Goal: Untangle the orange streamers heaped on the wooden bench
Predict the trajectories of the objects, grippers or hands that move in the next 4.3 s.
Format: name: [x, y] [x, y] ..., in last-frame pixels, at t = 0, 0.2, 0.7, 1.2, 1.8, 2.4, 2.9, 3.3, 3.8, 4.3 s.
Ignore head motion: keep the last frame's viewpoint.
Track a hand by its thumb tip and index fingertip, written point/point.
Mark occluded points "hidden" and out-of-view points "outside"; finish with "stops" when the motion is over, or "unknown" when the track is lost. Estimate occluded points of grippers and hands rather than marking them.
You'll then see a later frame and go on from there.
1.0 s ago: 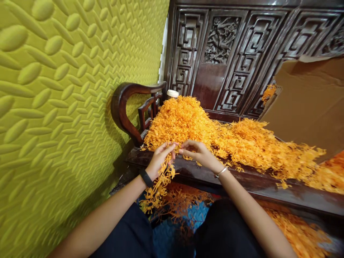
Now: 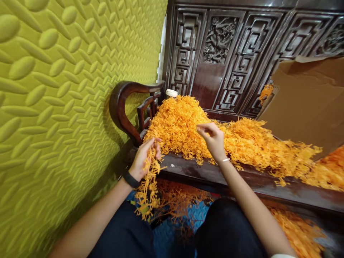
tangled orange streamer bunch: [149, 183] [158, 186] [161, 191] [156, 196] [163, 197] [181, 191] [183, 188] [180, 185] [172, 184] [167, 192]
left hand: [156, 139]/[161, 142] [166, 143]/[171, 144] [169, 146]/[174, 143] [176, 158]/[172, 168] [174, 171]/[164, 175] [176, 147]/[177, 154] [176, 146]/[178, 147] [178, 147]/[180, 141] [176, 147]/[176, 156] [176, 161]/[164, 166]
right hand: [199, 127]/[197, 126] [198, 124]/[198, 116] [167, 165]/[170, 162] [179, 161]/[181, 163] [182, 172]/[185, 176] [198, 126]/[200, 117] [178, 150]/[179, 149] [176, 155]/[171, 155] [177, 151]/[184, 154] [183, 162]/[187, 165]

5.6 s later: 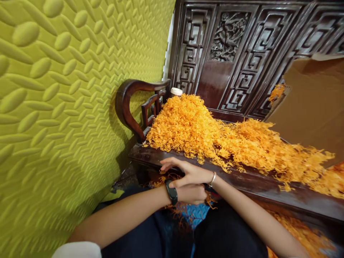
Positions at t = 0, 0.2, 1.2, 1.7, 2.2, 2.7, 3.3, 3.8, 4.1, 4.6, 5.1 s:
tangled orange streamer bunch: [164, 183] [163, 181] [166, 183] [168, 185] [166, 186] [157, 187] [158, 188] [157, 183] [160, 178] [194, 180] [197, 155]
right hand: [172, 190]/[160, 163] [170, 176]/[163, 159] [158, 190]/[151, 171] [179, 159]/[184, 162] [181, 153]/[183, 156] [187, 159]/[188, 161] [208, 127]/[210, 125] [175, 146]/[172, 157] [162, 166]/[166, 167] [181, 146]/[186, 152] [191, 142]/[192, 145]

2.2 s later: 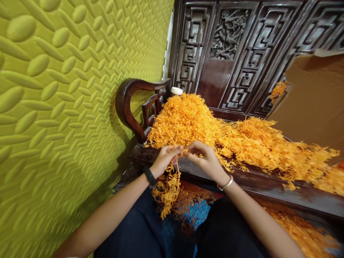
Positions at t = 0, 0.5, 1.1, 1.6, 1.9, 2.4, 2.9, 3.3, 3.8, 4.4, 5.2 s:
tangled orange streamer bunch: [169, 186] [160, 188] [161, 188] [160, 183] [163, 178] [197, 179] [200, 154] [208, 168] [197, 182] [168, 185] [172, 200]
left hand: [184, 147]/[182, 156] [185, 154]/[171, 167] [178, 140]/[171, 155] [169, 138]/[169, 151] [166, 136]/[164, 150] [185, 154]/[180, 153] [183, 151]/[185, 143] [151, 131]/[167, 146] [183, 149]/[188, 148] [188, 165]/[189, 168] [184, 189]/[173, 191]
right hand: [184, 153]/[186, 155] [191, 158]/[191, 161] [211, 125]/[213, 124] [178, 145]/[175, 156] [164, 165]/[168, 167] [184, 146]/[189, 152] [194, 141]/[195, 144] [191, 150]/[197, 154] [178, 177]/[187, 181] [189, 146]/[185, 157] [188, 190]/[191, 189]

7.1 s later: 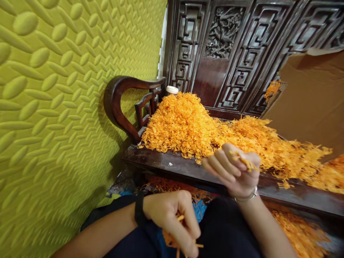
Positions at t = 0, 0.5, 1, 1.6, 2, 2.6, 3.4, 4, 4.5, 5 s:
tangled orange streamer bunch: [176, 235] [177, 190] [172, 194] [178, 206] [173, 183] [175, 190] [181, 213] [169, 187] [168, 186] [171, 188]
left hand: outside/[171, 239] [192, 159]/[193, 162] [189, 157]/[189, 167] [192, 173]/[189, 184] [184, 149]/[190, 148] [192, 163]/[190, 169] [178, 160]/[171, 176] [175, 147]/[179, 142] [188, 160]/[187, 157] [185, 175]/[181, 168]
right hand: [229, 155]/[233, 172] [198, 144]/[201, 140] [191, 159]/[194, 166] [219, 141]/[216, 148] [201, 148]/[197, 145] [193, 168]/[194, 172] [193, 150]/[196, 157] [194, 149]/[195, 149] [185, 161]/[190, 165] [187, 168]/[192, 174]

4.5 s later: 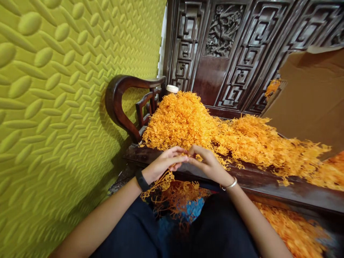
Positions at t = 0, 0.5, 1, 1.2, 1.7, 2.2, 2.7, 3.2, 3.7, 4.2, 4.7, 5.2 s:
tangled orange streamer bunch: [169, 183] [172, 185] [171, 191] [167, 187] [172, 189] [173, 189] [181, 196] [172, 197] [176, 189] [173, 187] [177, 191] [170, 184]
left hand: [189, 158]/[188, 155] [187, 172]/[183, 166] [168, 154]/[169, 154] [171, 146]/[177, 149] [177, 145]/[184, 151] [183, 150]/[187, 156] [191, 165]/[179, 173] [180, 153]/[173, 165] [179, 158]/[180, 154] [180, 149]/[180, 149] [189, 158]/[185, 162] [185, 154]/[186, 157]
right hand: [186, 158]/[191, 162] [188, 165]/[193, 172] [202, 145]/[203, 154] [200, 142]/[205, 145] [201, 142]/[205, 141] [186, 158]/[185, 159] [196, 164]/[195, 165] [214, 144]/[214, 144] [201, 145]/[205, 132] [183, 169]/[184, 169] [183, 160]/[187, 168] [185, 156]/[187, 163]

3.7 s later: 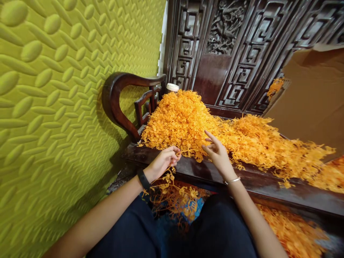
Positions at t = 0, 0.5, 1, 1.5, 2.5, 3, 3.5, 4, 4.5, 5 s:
tangled orange streamer bunch: [175, 191] [172, 188] [176, 193] [168, 185] [171, 201] [172, 201] [173, 205] [191, 215] [183, 189] [181, 191]
left hand: [178, 159]/[179, 154] [180, 149]/[179, 149] [188, 158]/[184, 162] [184, 155]/[185, 158] [178, 159]/[164, 177] [175, 156]/[160, 174] [176, 159]/[161, 177] [178, 147]/[182, 170] [169, 139]/[185, 141] [161, 135]/[167, 148]
right hand: [201, 145]/[205, 132] [182, 170]/[183, 170] [182, 160]/[186, 169] [185, 156]/[186, 164] [191, 172]/[198, 176] [190, 169]/[198, 172] [192, 171]/[200, 176] [202, 149]/[200, 158] [210, 139]/[206, 135] [183, 166]/[174, 170]

